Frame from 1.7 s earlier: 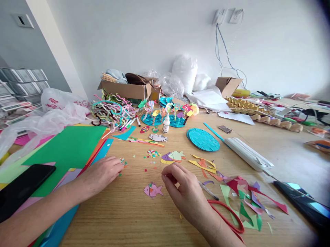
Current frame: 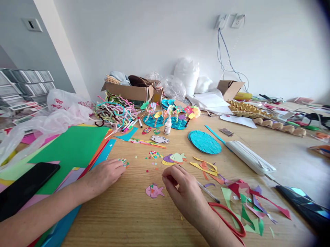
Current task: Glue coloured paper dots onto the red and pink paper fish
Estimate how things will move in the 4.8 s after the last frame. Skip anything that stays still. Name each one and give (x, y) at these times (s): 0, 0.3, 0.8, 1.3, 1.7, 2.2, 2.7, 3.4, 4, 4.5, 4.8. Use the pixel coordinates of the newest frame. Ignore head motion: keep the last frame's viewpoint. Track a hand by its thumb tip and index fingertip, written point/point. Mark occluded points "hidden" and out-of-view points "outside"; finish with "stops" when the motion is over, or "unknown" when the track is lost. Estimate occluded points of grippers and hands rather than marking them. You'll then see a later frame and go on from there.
small green paper dot: hidden (128, 172) (153, 178) (153, 181) (154, 180) (154, 181) (154, 183) (154, 185) (153, 187) (156, 187) (155, 191)
left hand: (119, 170)/(119, 179) (125, 173)/(124, 178) (151, 178)/(154, 181) (153, 183)/(154, 183) (153, 178)/(156, 183) (151, 180)/(151, 188) (149, 181)/(150, 190) (151, 184)/(151, 191) (150, 186)/(149, 195) (147, 183)/(147, 192) (137, 188)/(146, 199)
right hand: (166, 177)/(165, 183) (165, 179)/(163, 184) (158, 186)/(155, 184) (158, 185)/(156, 188) (159, 184)/(157, 186) (161, 183)/(158, 187) (160, 187)/(158, 190) (158, 186)/(156, 189) (158, 190)/(156, 192) (160, 190)/(157, 193) (160, 194)/(156, 198)

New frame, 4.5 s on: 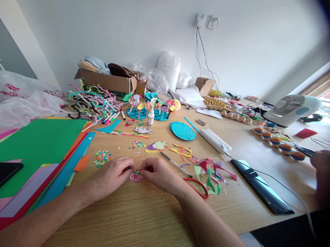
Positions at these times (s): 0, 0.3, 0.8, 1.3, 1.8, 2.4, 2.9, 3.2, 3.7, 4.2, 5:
left hand: (131, 169)/(131, 177) (121, 175)/(130, 183) (122, 178)/(133, 183) (125, 178)/(135, 183) stops
right hand: (143, 174)/(140, 177) (143, 177)/(140, 181) (139, 178)/(138, 181) (137, 177)/(137, 180) (137, 178)/(137, 180) (136, 177)/(138, 178) (142, 175)/(139, 178) (138, 178)/(134, 182) (139, 178)/(133, 182) (138, 180)/(132, 183) (140, 178)/(135, 182)

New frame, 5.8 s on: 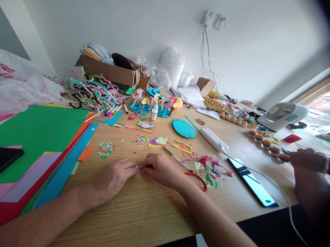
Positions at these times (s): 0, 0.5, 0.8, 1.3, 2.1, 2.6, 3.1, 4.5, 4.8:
left hand: (133, 168)/(139, 175) (133, 168)/(139, 175) (131, 168)/(139, 175) (132, 169)/(138, 176) (131, 169)/(139, 175) (132, 169)/(139, 175) (131, 169)/(139, 176) (111, 151)/(123, 154) (106, 146)/(108, 150)
right hand: (144, 170)/(139, 172) (144, 170)/(138, 173) (145, 171)/(139, 175) (142, 171)/(138, 174) (145, 169)/(140, 172) (145, 170)/(139, 173) (145, 169)/(139, 173) (148, 170)/(150, 171) (149, 175)/(147, 175)

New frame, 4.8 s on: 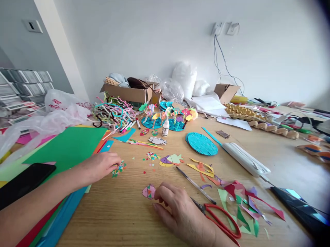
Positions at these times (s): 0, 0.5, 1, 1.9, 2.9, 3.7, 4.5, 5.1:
left hand: (117, 165)/(119, 168) (121, 161)/(124, 163) (117, 156)/(117, 161) (116, 160)/(115, 164) (120, 156)/(116, 160) (146, 177)/(144, 180) (139, 173)/(138, 177) (114, 160)/(116, 165)
right hand: (157, 203)/(155, 203) (167, 192)/(165, 198) (168, 190)/(165, 196) (166, 190)/(162, 195) (168, 184)/(165, 189) (152, 182)/(150, 183) (156, 182)/(154, 184) (163, 179)/(160, 184)

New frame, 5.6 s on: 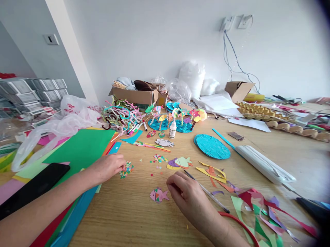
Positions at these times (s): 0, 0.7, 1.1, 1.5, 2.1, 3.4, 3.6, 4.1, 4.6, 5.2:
small coloured paper dot: hidden hidden hidden hidden (124, 162) (160, 184) (160, 186) (161, 188) (165, 193) (161, 197)
left hand: (123, 167)/(123, 171) (123, 166)/(122, 171) (123, 164)/(122, 169) (124, 166)/(122, 172) (124, 162)/(121, 168) (159, 183)/(158, 188) (161, 186)/(157, 191) (160, 188)/(157, 193) (145, 190)/(149, 200) (143, 197)/(153, 205)
right hand: (171, 184)/(168, 190) (171, 185)/(168, 191) (171, 186)/(168, 192) (171, 186)/(168, 192) (171, 186)/(167, 192) (164, 189)/(162, 188) (164, 190)/(163, 192) (164, 190)/(163, 193) (168, 195)/(167, 199) (163, 198)/(161, 201)

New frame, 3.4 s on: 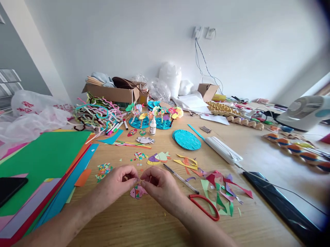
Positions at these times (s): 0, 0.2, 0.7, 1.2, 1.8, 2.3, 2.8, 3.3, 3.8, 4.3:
small coloured paper dot: (139, 180) (139, 183) (140, 184) (144, 188) (140, 193) (140, 193) (140, 192) (139, 193) hidden hidden
left hand: (138, 179)/(137, 184) (139, 182)/(136, 187) (139, 184)/(136, 190) (124, 189)/(129, 198) (122, 197)/(133, 202) (121, 196)/(134, 201) (122, 197)/(133, 201) (121, 196)/(133, 201) (122, 195)/(135, 199) (123, 194)/(135, 198)
right hand: (143, 184)/(141, 184) (143, 185)/(142, 187) (143, 185)/(142, 188) (147, 189)/(146, 193) (143, 194)/(141, 197) (144, 194)/(142, 197) (144, 193)/(142, 196) (144, 193)/(143, 196) (145, 191)/(142, 194) (144, 195)/(138, 198)

